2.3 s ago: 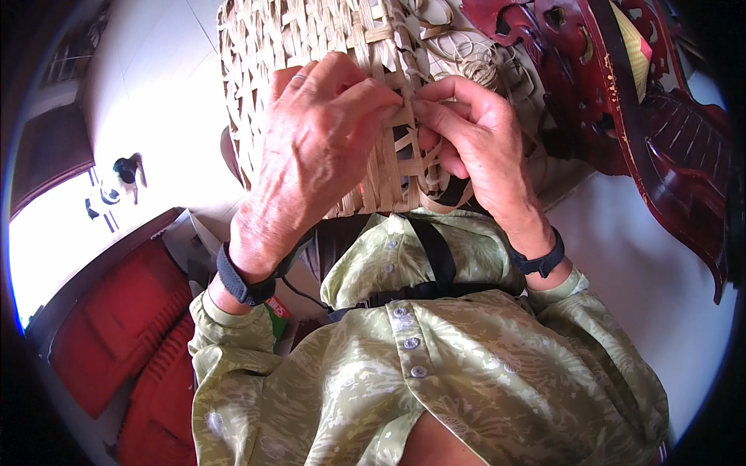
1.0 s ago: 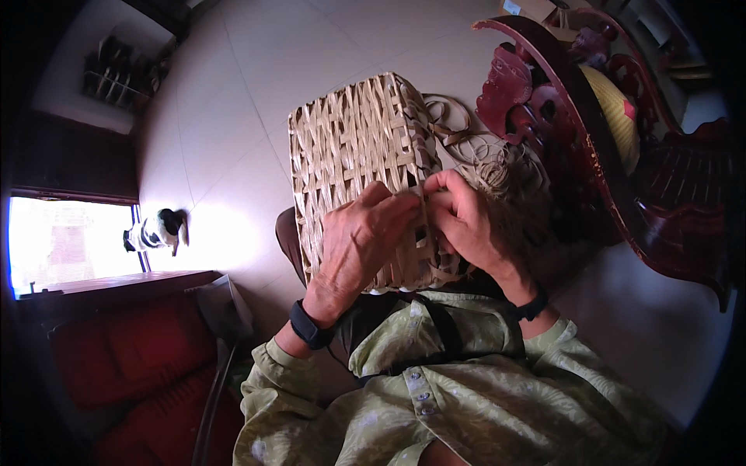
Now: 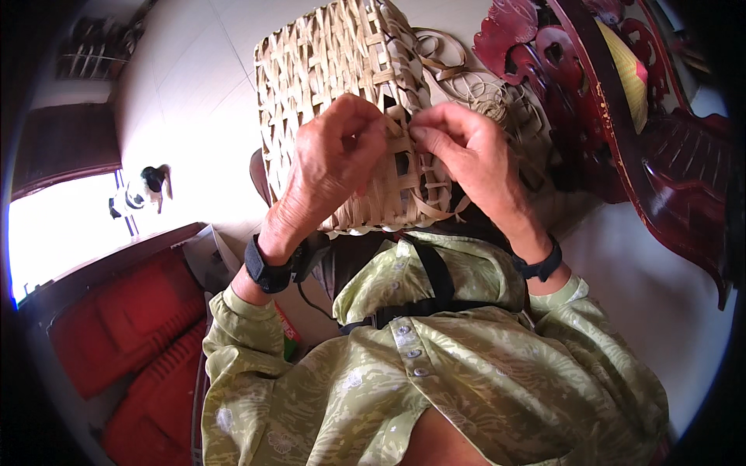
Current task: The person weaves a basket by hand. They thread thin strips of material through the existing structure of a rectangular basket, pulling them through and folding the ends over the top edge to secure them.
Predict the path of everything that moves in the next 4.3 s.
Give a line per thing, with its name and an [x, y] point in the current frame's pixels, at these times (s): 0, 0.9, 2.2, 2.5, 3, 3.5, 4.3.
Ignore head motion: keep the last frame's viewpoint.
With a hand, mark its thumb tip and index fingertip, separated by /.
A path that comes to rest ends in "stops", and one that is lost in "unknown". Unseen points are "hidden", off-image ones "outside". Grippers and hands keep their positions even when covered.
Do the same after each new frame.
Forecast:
rectangular woven basket: [347, 111] [331, 132] [330, 181] [341, 217] [341, 251] [340, 252] [332, 245]
long tan weaving strip: [399, 116] [381, 91] [329, 119] [337, 163] [378, 239] [377, 230] [351, 282]
left hand: [379, 126]/[374, 123] [249, 102]/[268, 112] [336, 248]/[345, 230] [372, 271]/[386, 245] [335, 345]/[335, 316] [372, 315]/[357, 296] [359, 346]/[344, 320]
right hand: [415, 136]/[413, 132] [385, 85]/[399, 107] [342, 116]/[340, 125] [343, 164]/[350, 160] [370, 285]/[366, 278] [419, 242]/[403, 242] [385, 263]/[398, 231]

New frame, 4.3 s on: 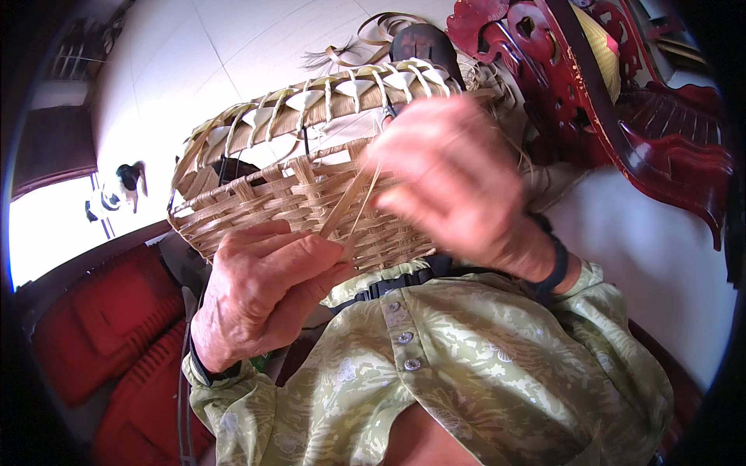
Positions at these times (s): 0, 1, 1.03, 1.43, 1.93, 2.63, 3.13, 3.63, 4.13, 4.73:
long tan weaving strip: [347, 210] [351, 171] [344, 171] [358, 120] [335, 122] [303, 147] [325, 153] [307, 157] [305, 224] [306, 250]
left hand: [359, 285]/[341, 256] [324, 212]/[331, 195] [325, 208]/[329, 192] [361, 171]/[363, 161] [367, 166]/[367, 160] [332, 177]/[332, 162] [359, 184]/[353, 167] [354, 208]/[343, 186] [258, 307]/[254, 277] [269, 315]/[270, 309]
right hand: [382, 190]/[397, 149] [444, 131]/[451, 105] [434, 143]/[440, 115] [421, 107]/[442, 110] [406, 106]/[428, 100] [419, 112]/[419, 104] [395, 113]/[408, 111] [404, 119]/[412, 113] [431, 108]/[429, 111] [437, 102]/[434, 107]

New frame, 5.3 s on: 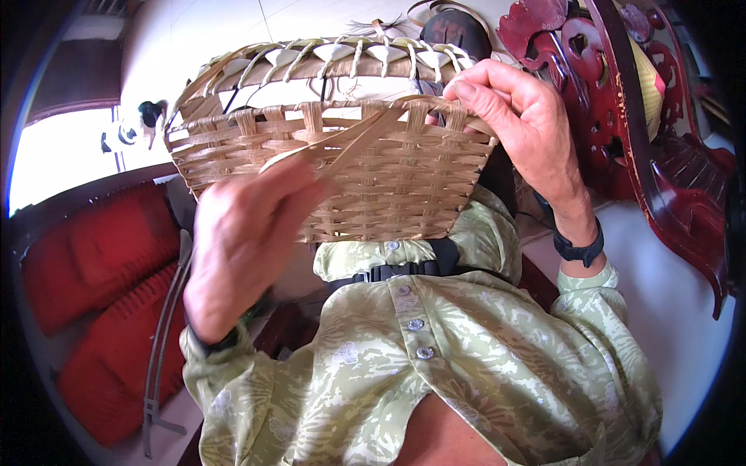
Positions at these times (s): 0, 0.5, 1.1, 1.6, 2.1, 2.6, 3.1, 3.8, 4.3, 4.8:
rectangular woven basket: [336, 142] [323, 151] [314, 153] [312, 150] [310, 152] [316, 149] [314, 141] stops
long tan weaving strip: [321, 157] [359, 146] [337, 154] [184, 189] [342, 124] [351, 127] [201, 175] [356, 101] [340, 116] [193, 175]
left hand: [317, 187]/[303, 206] [379, 155]/[336, 164] [341, 172]/[299, 165] [98, 255]/[99, 254] [323, 145]/[310, 129] [339, 144]/[321, 140] [89, 265]/[86, 263] [342, 119]/[331, 106] [334, 133]/[310, 130] [63, 301]/[60, 297]
right hand: [460, 88]/[455, 93] [447, 98]/[447, 98] [441, 103]/[439, 102] [445, 107]/[436, 105] [445, 107]/[441, 101] [444, 97]/[439, 97] [445, 77]/[443, 93] [443, 92]/[441, 90] [441, 100]/[439, 94] [448, 100]/[444, 102]

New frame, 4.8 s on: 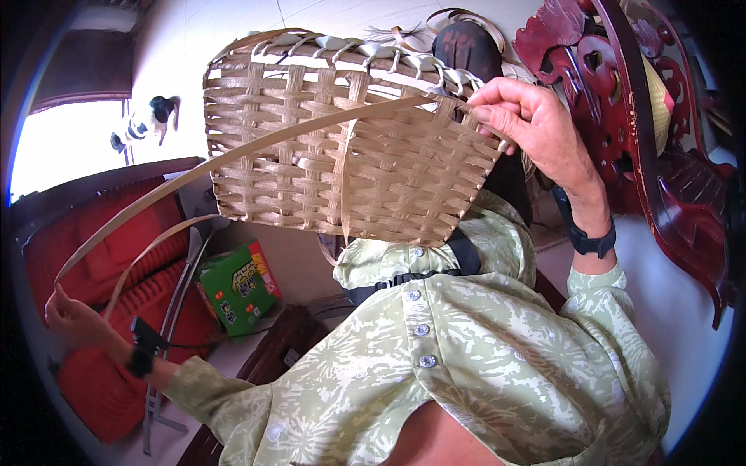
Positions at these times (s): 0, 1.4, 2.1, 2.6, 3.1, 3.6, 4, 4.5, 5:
rectangular woven basket: [350, 140] [351, 130] [351, 132] [345, 141] [333, 142] [346, 139] [340, 141] [345, 138] [335, 141]
long tan weaving strip: [210, 165] [225, 121] [232, 103] [370, 121] [204, 120] [303, 110] [187, 159] [303, 114] [190, 147]
left hand: [63, 279]/[61, 275] [144, 162]/[145, 154] [167, 143]/[158, 141] [339, 126]/[328, 117] [79, 171]/[77, 170] [265, 120]/[270, 118] [60, 200]/[59, 196] [279, 134]/[280, 123] [70, 184]/[57, 175]
right hand: [478, 111]/[474, 113] [482, 114]/[477, 109] [481, 120]/[478, 115] [471, 122]/[471, 116] [461, 124]/[459, 111] [473, 123]/[468, 108] [465, 125]/[463, 108] [473, 124]/[469, 107] [462, 121]/[458, 108]

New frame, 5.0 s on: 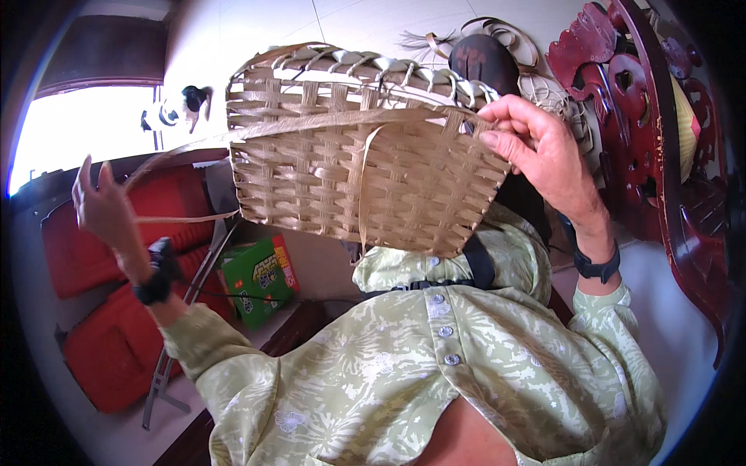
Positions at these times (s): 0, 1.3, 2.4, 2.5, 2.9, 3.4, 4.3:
long tan weaving strip: [221, 140] [425, 118] [383, 141] [373, 141] [319, 138] [260, 127] [394, 117]
left hand: [100, 166]/[87, 157] [415, 123]/[403, 115] [365, 151]/[345, 142] [357, 147]/[335, 139] [260, 161]/[261, 140] [133, 133]/[118, 116] [364, 128]/[362, 119]
right hand: [484, 138]/[482, 125] [490, 136]/[487, 121] [500, 129]/[494, 119] [501, 130]/[496, 121] [500, 132]/[495, 119] [495, 131]/[492, 121] [494, 133]/[491, 118]

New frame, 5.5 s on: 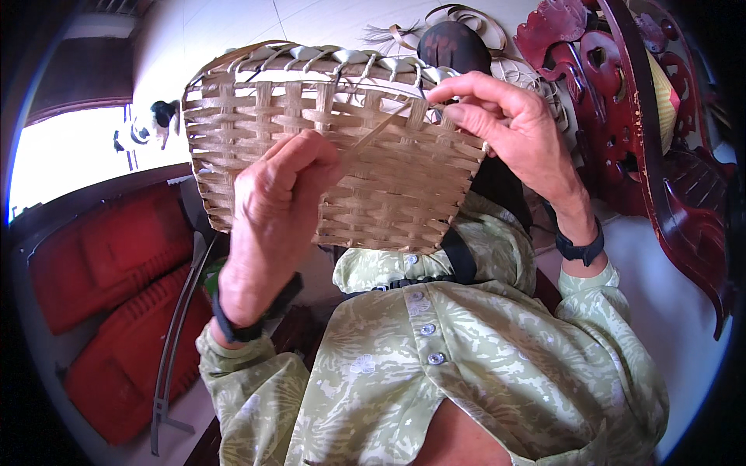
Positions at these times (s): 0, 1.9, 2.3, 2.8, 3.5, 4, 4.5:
rectangular woven basket: [332, 147] [344, 140] [345, 141] [348, 136] [348, 142] stops
long tan weaving strip: [371, 135] [412, 46] [403, 90] [427, 54] [438, 59] [450, 84] [451, 85]
left hand: [328, 167]/[327, 170] [373, 105]/[378, 92] [385, 107]/[381, 91] [377, 108]/[383, 87] [380, 104]/[406, 66] [413, 120]/[445, 78] [415, 111]/[426, 94]
right hand: [451, 109]/[438, 103] [443, 55]/[442, 57] [416, 71]/[415, 74] [453, 63]/[451, 60] [470, 107]/[471, 94] [465, 133]/[462, 109] [477, 135]/[481, 102]

